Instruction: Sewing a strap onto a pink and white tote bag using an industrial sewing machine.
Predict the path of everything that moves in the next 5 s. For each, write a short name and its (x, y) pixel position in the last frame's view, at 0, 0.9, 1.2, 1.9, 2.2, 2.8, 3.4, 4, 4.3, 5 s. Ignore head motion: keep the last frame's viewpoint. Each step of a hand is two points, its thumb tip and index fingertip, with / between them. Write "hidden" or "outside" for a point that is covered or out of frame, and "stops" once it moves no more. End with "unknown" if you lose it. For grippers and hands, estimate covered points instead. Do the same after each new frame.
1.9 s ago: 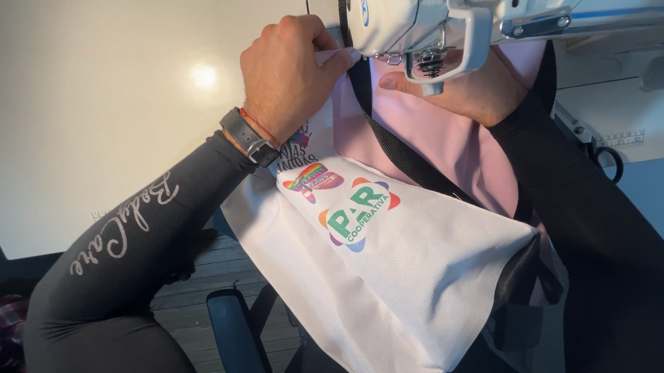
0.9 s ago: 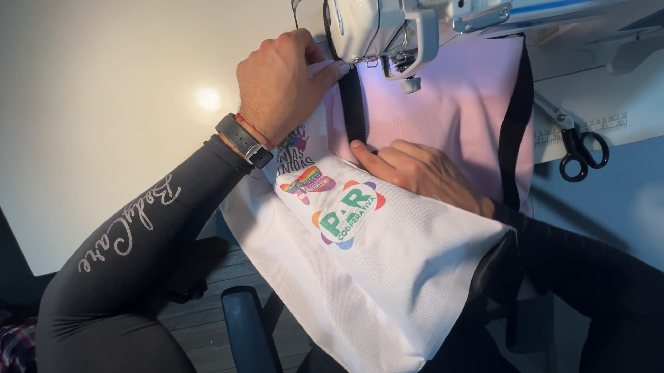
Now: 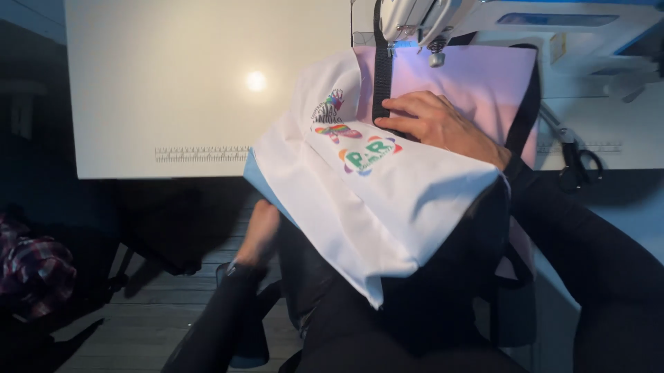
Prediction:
pink and white tote bag: (399, 171) (415, 167) (417, 159) (403, 139) (400, 152) (390, 155) (386, 156) (385, 148) (390, 139) (390, 151)
black webbing strap: (381, 104) (375, 108) (380, 99) (384, 79) (382, 90) (385, 92) (384, 103) (387, 109) (390, 103) (391, 109)
left hand: (286, 202)/(293, 201) (311, 220)/(314, 215) (300, 217)/(302, 213) (250, 193)/(249, 187) (338, 109)/(346, 89) (373, 97)/(365, 76) (380, 92)/(377, 64) (381, 100)/(385, 57) (383, 100)/(385, 47) (384, 103)/(379, 54)
right hand: (396, 154)/(379, 123) (405, 134)/(391, 106) (404, 139)/(390, 114) (404, 134)/(386, 104) (399, 133)/(383, 108) (397, 148)/(383, 115) (406, 142)/(389, 121) (394, 112)/(391, 93) (396, 117)/(392, 89) (398, 124)/(395, 98)

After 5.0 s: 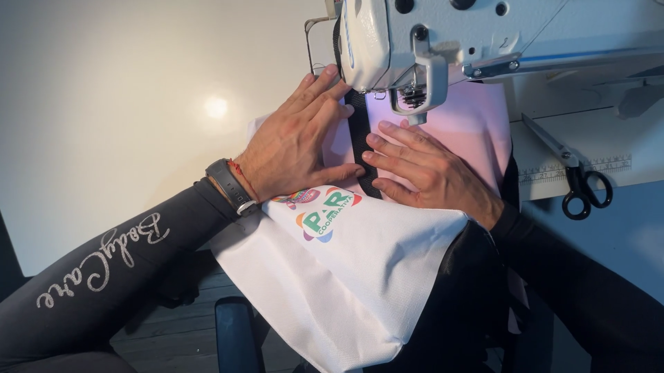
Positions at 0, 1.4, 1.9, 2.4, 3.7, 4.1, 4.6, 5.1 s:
pink and white tote bag: (373, 223) (369, 219) (367, 218) (365, 222) (361, 222) (361, 220) (360, 213) (358, 214)
black webbing strap: (366, 171) (364, 169) (362, 168) (361, 168) (360, 165) (361, 163) (360, 159) (361, 150)
left hand: (357, 168)/(340, 109) (357, 170)/(340, 110) (356, 172)/(339, 111) (354, 173)/(343, 106) (354, 178)/(347, 90) (355, 176)/(341, 98) (354, 171)/(339, 92) (354, 169)/(337, 86)
right hand: (378, 184)/(368, 155) (539, 145)/(558, 117) (510, 160)/(517, 152) (395, 204)/(368, 154) (405, 205)/(371, 160) (400, 184)/(376, 134) (418, 154)/(384, 128) (453, 192)/(434, 169)

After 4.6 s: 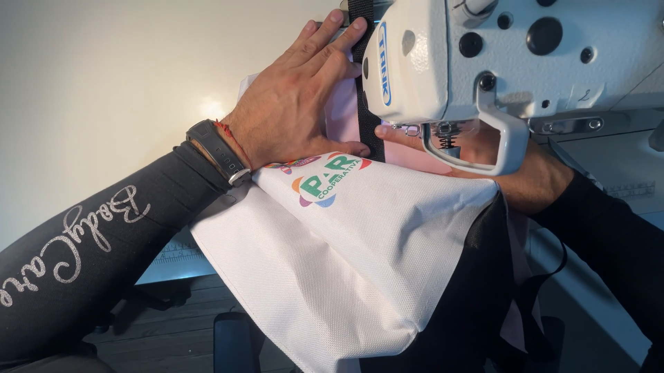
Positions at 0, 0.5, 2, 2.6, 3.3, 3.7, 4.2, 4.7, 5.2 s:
pink and white tote bag: (368, 202) (364, 203) (386, 207) (374, 221) (377, 223) (396, 217) (383, 226) (410, 241) (461, 183)
black webbing strap: (371, 143) (372, 136) (430, 180) (417, 197) (390, 144) (394, 153) (388, 162) (454, 224) (454, 224)
left hand: (364, 156)/(354, 68) (365, 154)/(352, 62) (381, 136)/(380, 87) (385, 159)/(371, 39) (376, 156)/(357, 36) (357, 92)/(347, 62) (352, 95)/(326, 73) (397, 176)/(394, 155) (584, 281)/(572, 201)
right hand: (438, 140)/(399, 112) (466, 185)/(446, 160) (485, 176)/(506, 127) (500, 189)/(520, 145) (425, 231)/(393, 172) (444, 245)/(407, 184) (429, 258)/(397, 190) (523, 195)/(526, 175) (505, 195)/(517, 171)

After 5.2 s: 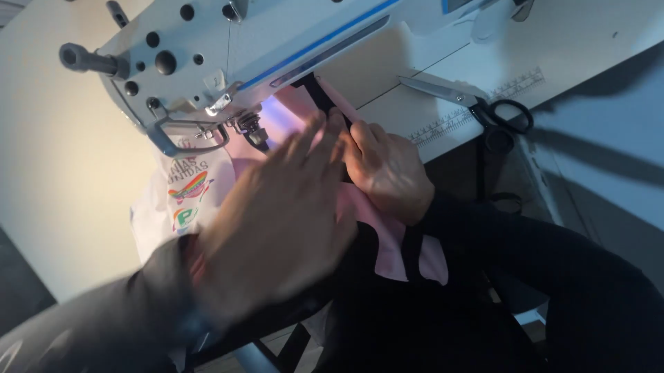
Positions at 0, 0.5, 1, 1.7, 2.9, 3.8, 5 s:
pink and white tote bag: (259, 166) (284, 216) (259, 199) (247, 204) (239, 206) (306, 182) (288, 190)
black webbing strap: (324, 99) (351, 180) (352, 173) (350, 177) (305, 165) (314, 99) (284, 96)
left hand: (349, 214)/(333, 150) (344, 207)/(307, 139) (346, 209)/(306, 158) (331, 210)/(302, 139) (260, 318)/(254, 251) (255, 128)/(228, 83) (257, 134)/(272, 114)
right hand: (349, 155)/(346, 132) (364, 125)/(367, 103) (367, 114)/(360, 105) (393, 114)/(338, 58) (336, 172)/(277, 146) (302, 86)/(250, 41) (299, 150)/(273, 122)

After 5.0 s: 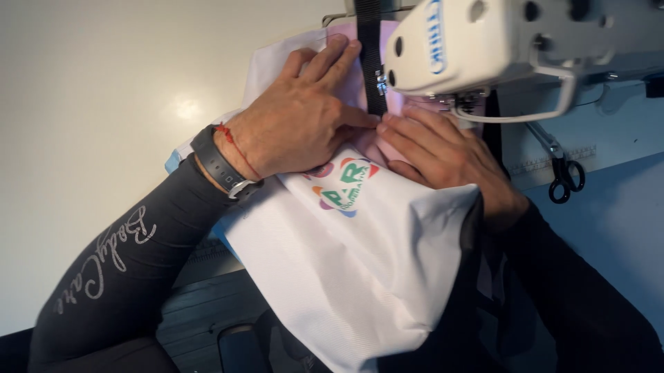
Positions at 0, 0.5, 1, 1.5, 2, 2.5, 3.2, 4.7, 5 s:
pink and white tote bag: (363, 202) (384, 205) (386, 212) (385, 211) (378, 212) (382, 212) (380, 210) (411, 260) (330, 251)
black webbing strap: (377, 104) (377, 124) (378, 123) (373, 125) (411, 174) (414, 177) (411, 172) (444, 212) (444, 212)
left hand: (349, 133)/(372, 119) (376, 122)/(379, 47) (381, 133)/(368, 45) (377, 136)/(373, 45) (377, 135)/(368, 44) (378, 135)/(372, 44) (379, 136)/(370, 45) (337, 347)/(263, 308) (188, 300)/(137, 259)
right hand: (391, 166)/(380, 129) (395, 217)/(389, 143) (401, 214)/(390, 145) (397, 217)/(391, 140) (556, 173)/(560, 168) (555, 172)/(582, 136) (560, 168)/(590, 142) (480, 164)/(535, 96) (474, 196)/(480, 153)

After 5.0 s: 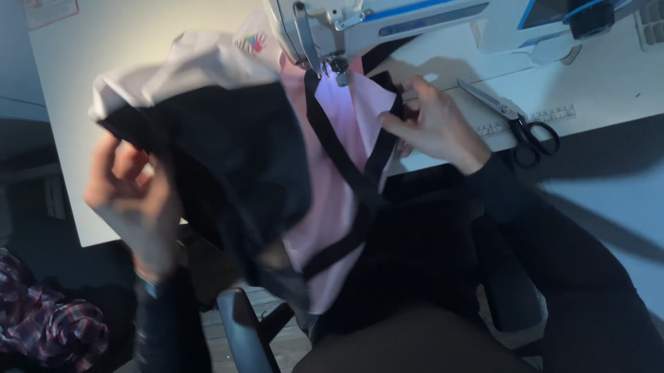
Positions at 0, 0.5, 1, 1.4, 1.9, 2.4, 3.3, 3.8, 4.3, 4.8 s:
pink and white tote bag: (259, 150) (244, 127) (234, 130) (230, 130) (227, 131) (225, 137) (213, 128) (219, 128) (225, 136) (226, 139)
black webbing strap: (334, 150) (337, 132) (361, 149) (343, 135) (341, 147) (367, 143) (344, 175) (342, 143) (363, 140) (369, 137)
left hand: (157, 150)/(129, 119) (101, 44)/(90, 32) (328, 137)/(343, 109) (287, 104)/(289, 93) (306, 100)/(310, 81) (350, 115)/(314, 84) (344, 141)/(334, 136) (307, 73)/(295, 65) (305, 89)/(303, 81) (306, 90)/(309, 73)
right hand: (383, 118)/(399, 90) (372, 161)/(372, 146) (369, 122)/(364, 110) (370, 123)/(362, 114) (354, 126)/(356, 112) (381, 124)/(378, 107) (476, 148)/(478, 142) (331, 106)/(335, 90) (355, 115)/(351, 73) (355, 111)/(359, 78)

